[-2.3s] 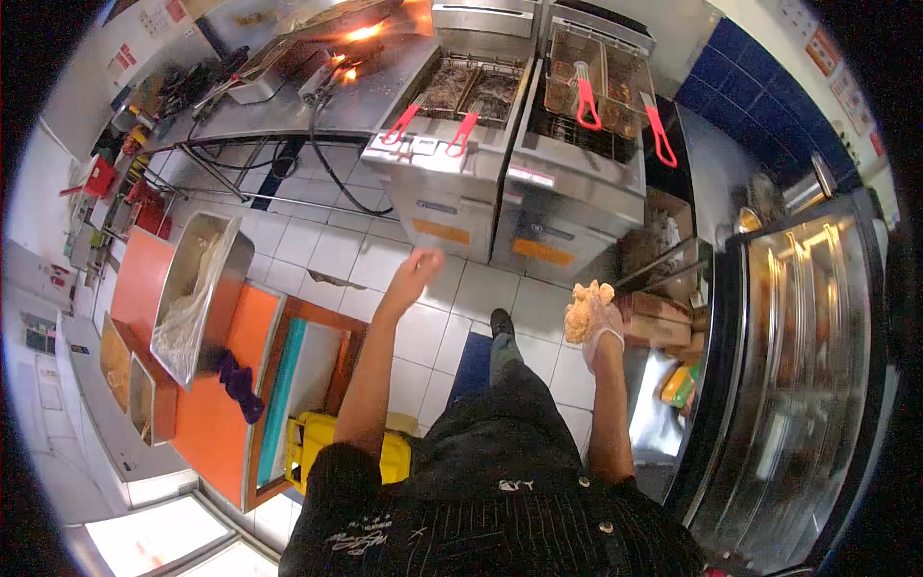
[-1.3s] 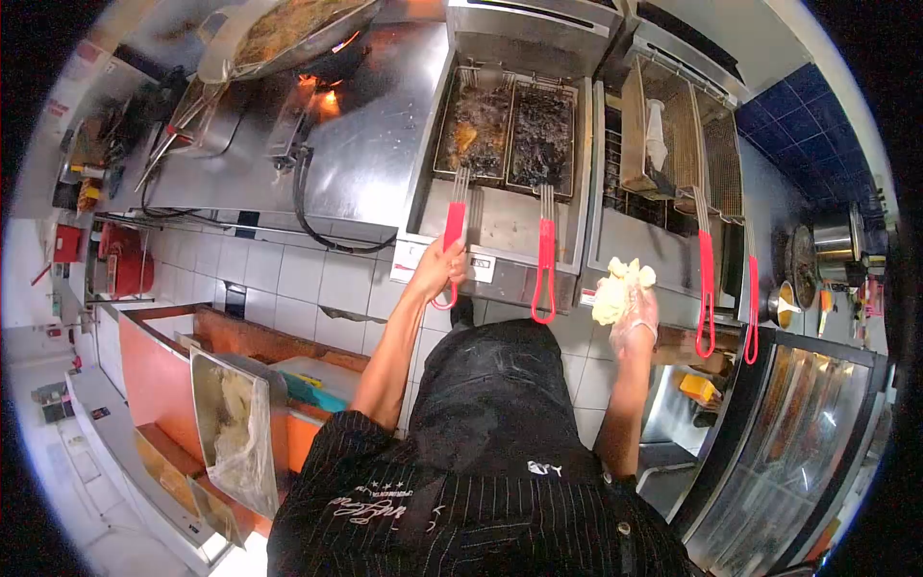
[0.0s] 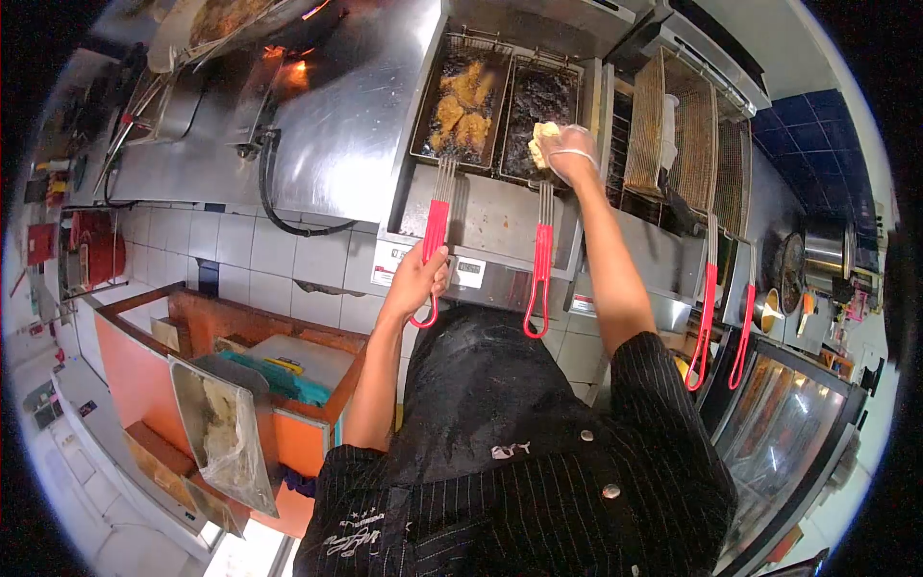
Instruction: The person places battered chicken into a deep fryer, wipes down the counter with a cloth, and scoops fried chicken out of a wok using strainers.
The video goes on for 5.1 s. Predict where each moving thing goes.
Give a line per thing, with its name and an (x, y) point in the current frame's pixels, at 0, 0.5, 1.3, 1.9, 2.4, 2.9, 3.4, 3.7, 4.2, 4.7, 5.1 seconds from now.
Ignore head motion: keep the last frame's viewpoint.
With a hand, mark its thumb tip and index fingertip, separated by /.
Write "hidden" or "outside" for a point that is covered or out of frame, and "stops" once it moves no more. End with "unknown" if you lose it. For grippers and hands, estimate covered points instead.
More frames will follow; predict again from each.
batter-coated plastic glove: (560, 147) (540, 148) (348, 388) (292, 513) (175, 524) (161, 492) hidden hidden hidden hidden hidden
left hand: (448, 245)/(444, 254) (437, 240)/(437, 246) (398, 463)/(366, 450) (312, 527)/(307, 531) (180, 529)/(179, 528) (154, 505)/(157, 504) (168, 450)/(160, 438) (246, 371)/(248, 353) (270, 259)/(270, 246) (23, 317)/(22, 292) unknown
right hand: (547, 133)/(557, 131) (530, 151)/(539, 141) (323, 384)/(325, 385) (287, 506)/(292, 502) (184, 532)/(184, 530) (192, 496)/(189, 492) (224, 463)/(225, 454) (255, 387)/(252, 382) (295, 282)/(284, 282) (161, 195)/(165, 200) (82, 206)/(88, 212)

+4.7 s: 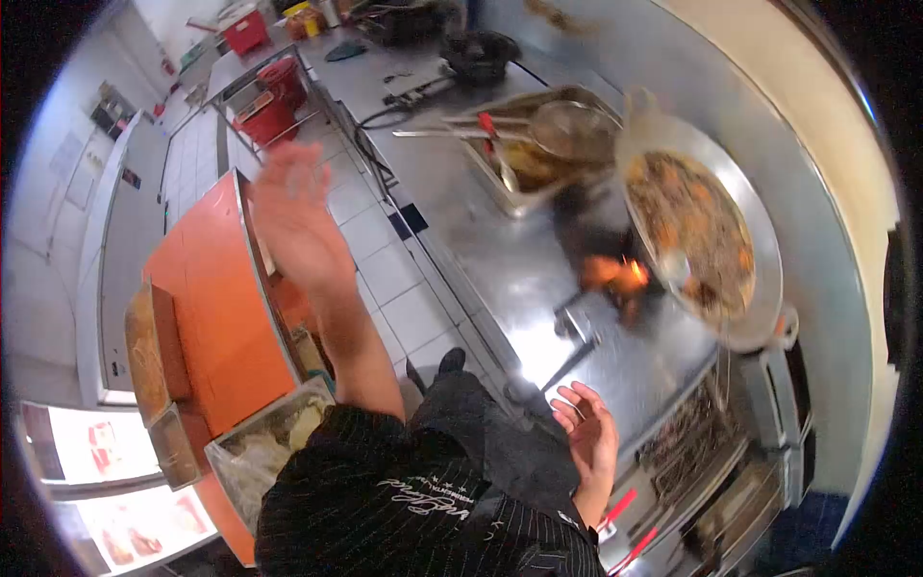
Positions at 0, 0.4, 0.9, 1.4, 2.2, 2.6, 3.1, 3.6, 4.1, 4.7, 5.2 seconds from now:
left hand: (246, 187)/(284, 147) (97, 107)/(122, 35) (195, 30)/(202, 13) (301, 92)/(302, 90) (265, 125)/(263, 126) (268, 123)/(266, 128) (270, 120)/(274, 120) (285, 98)/(286, 99) (311, 40)/(318, 45) (303, 112)/(313, 117) (364, 202)/(366, 229)
right hand: (598, 398)/(575, 384) (434, 177)/(422, 185) (348, 79)/(340, 89) (308, 55)/(307, 62) outside outside outside outside (322, 32)/(340, 26) (326, 129)/(340, 126) (385, 232)/(412, 237)

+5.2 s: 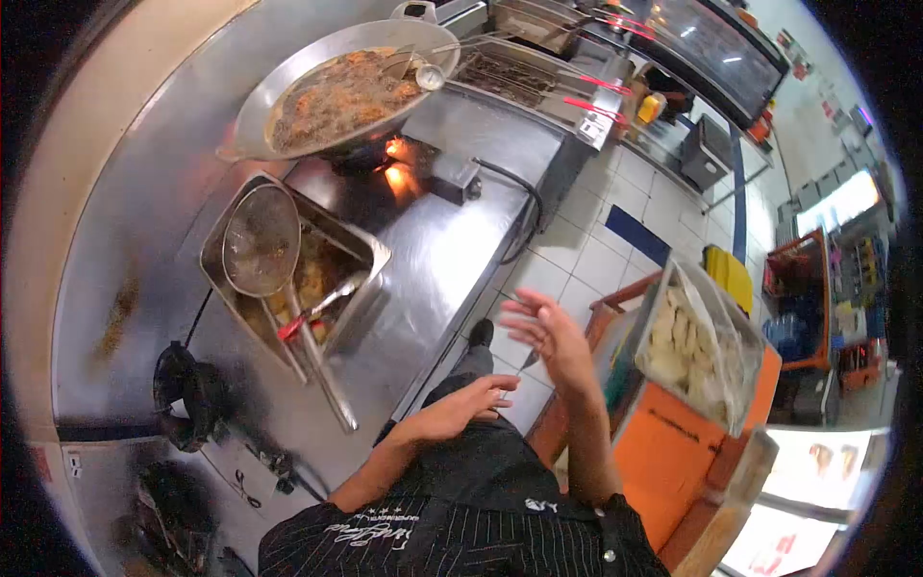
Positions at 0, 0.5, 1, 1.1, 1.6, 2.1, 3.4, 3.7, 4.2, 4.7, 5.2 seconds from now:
wire fryer basket with red handle: (498, 81) (498, 81) (505, 78) (511, 71) (512, 68) (508, 74) (502, 84) (503, 91) stops
left hand: (495, 381)/(510, 375) (492, 198)/(502, 206) (530, 159)/(536, 166) (545, 147)/(550, 153) (578, 124)/(583, 130) (568, 156)/(573, 160) (478, 195)/(479, 196) (467, 195)/(475, 190) (462, 197)/(470, 191) (461, 197)/(469, 192) (467, 190)/(475, 185)
right hand: (543, 302)/(520, 289) (631, 110)/(627, 114) (585, 114)/(586, 114) (581, 93)/(584, 99) (598, 104)/(597, 107) (607, 112)/(604, 115) (581, 83)/(585, 85) (580, 85)/(588, 91) (600, 96)/(599, 104) (601, 58)/(596, 62) (603, 73)/(602, 74)

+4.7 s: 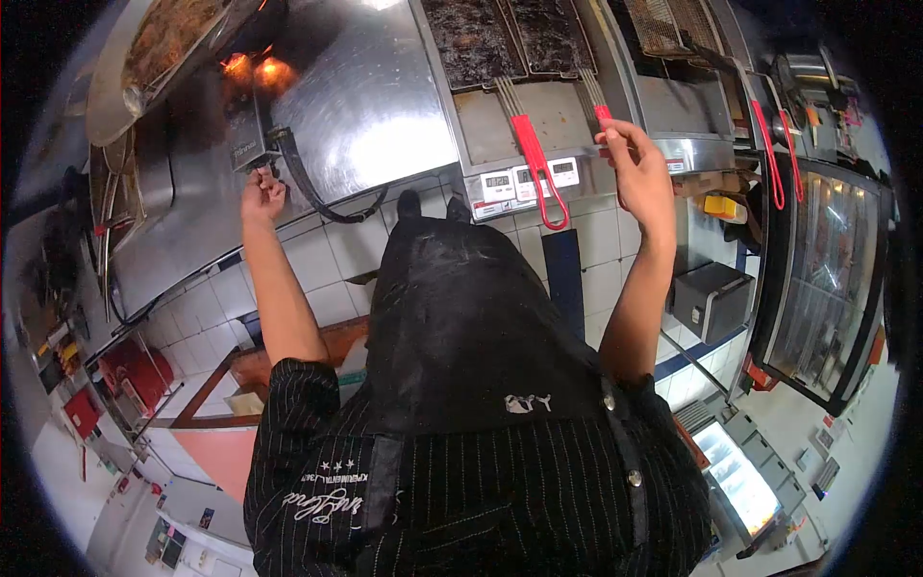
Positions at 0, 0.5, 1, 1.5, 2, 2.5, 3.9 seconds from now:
wire fryer basket with red handle: (548, 35) (549, 31) (543, 34) (544, 25) (552, 29) (564, 28) (568, 21)
left hand: (254, 165)/(260, 165) (255, 165)/(264, 165) (262, 187)/(273, 183) (521, 188)/(518, 197) (547, 183)/(550, 184) (551, 167)/(557, 171) (556, 157)/(552, 166)
right hand: (611, 130)/(606, 125) (612, 148)/(619, 146) (597, 143)/(597, 146) (609, 161)/(608, 170) (617, 189)/(617, 195) (625, 181)/(625, 189) (625, 175)/(625, 183)

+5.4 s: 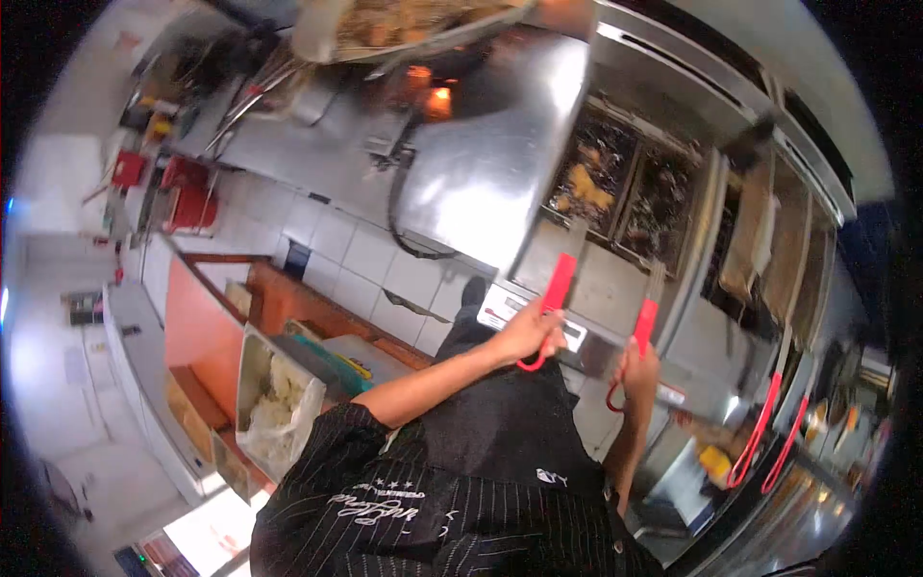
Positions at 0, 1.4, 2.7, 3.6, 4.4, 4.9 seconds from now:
wire fryer basket with red handle: (659, 202) (643, 188) stops
long-handled mesh skimmer: hidden (367, 7) outside outside (261, 40) (249, 57)
left hand: (563, 308)/(563, 305) (205, 142)/(207, 135) (378, 159)/(376, 166) (368, 156)/(365, 161) (370, 161)/(365, 160) (370, 164)/(366, 162)
right hand: (633, 334)/(628, 345) outside outside outside outside (253, 41)/(262, 38)

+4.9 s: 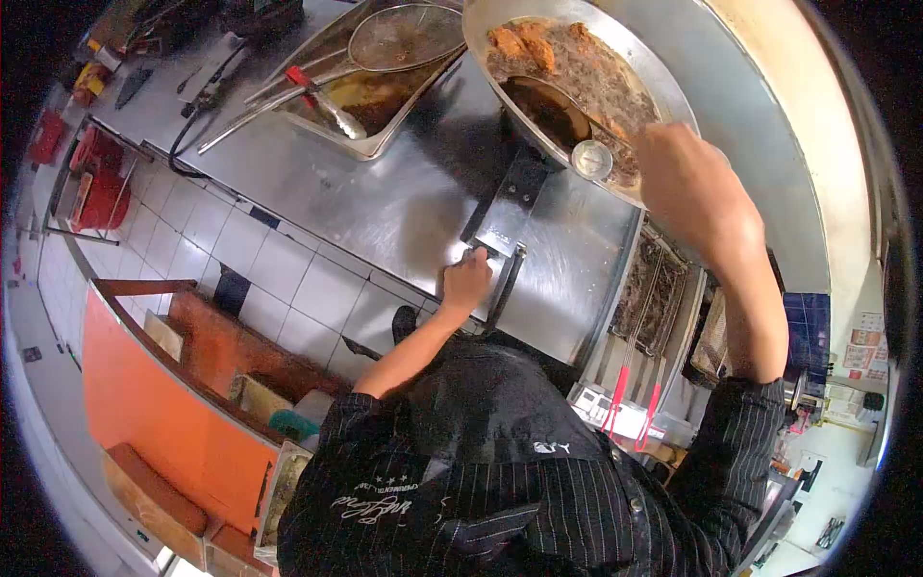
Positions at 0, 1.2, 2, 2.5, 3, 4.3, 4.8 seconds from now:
long-handled mesh skimmer: (555, 113) (593, 74) (679, 52) (642, 62) (623, 88) (597, 67) (610, 84)
left hand: (484, 260)/(479, 255) (384, 257)/(385, 261) (355, 294)/(358, 298) (359, 304)/(361, 305) (369, 307)/(369, 307) (377, 314)/(378, 313) (375, 319)/(376, 321)
right hand: (660, 163)/(658, 163) (676, 128)/(671, 123) (752, 127)/(743, 114) (714, 120)/(701, 109) (689, 132)/(679, 135) (653, 111)/(644, 109) (680, 147)/(677, 145)

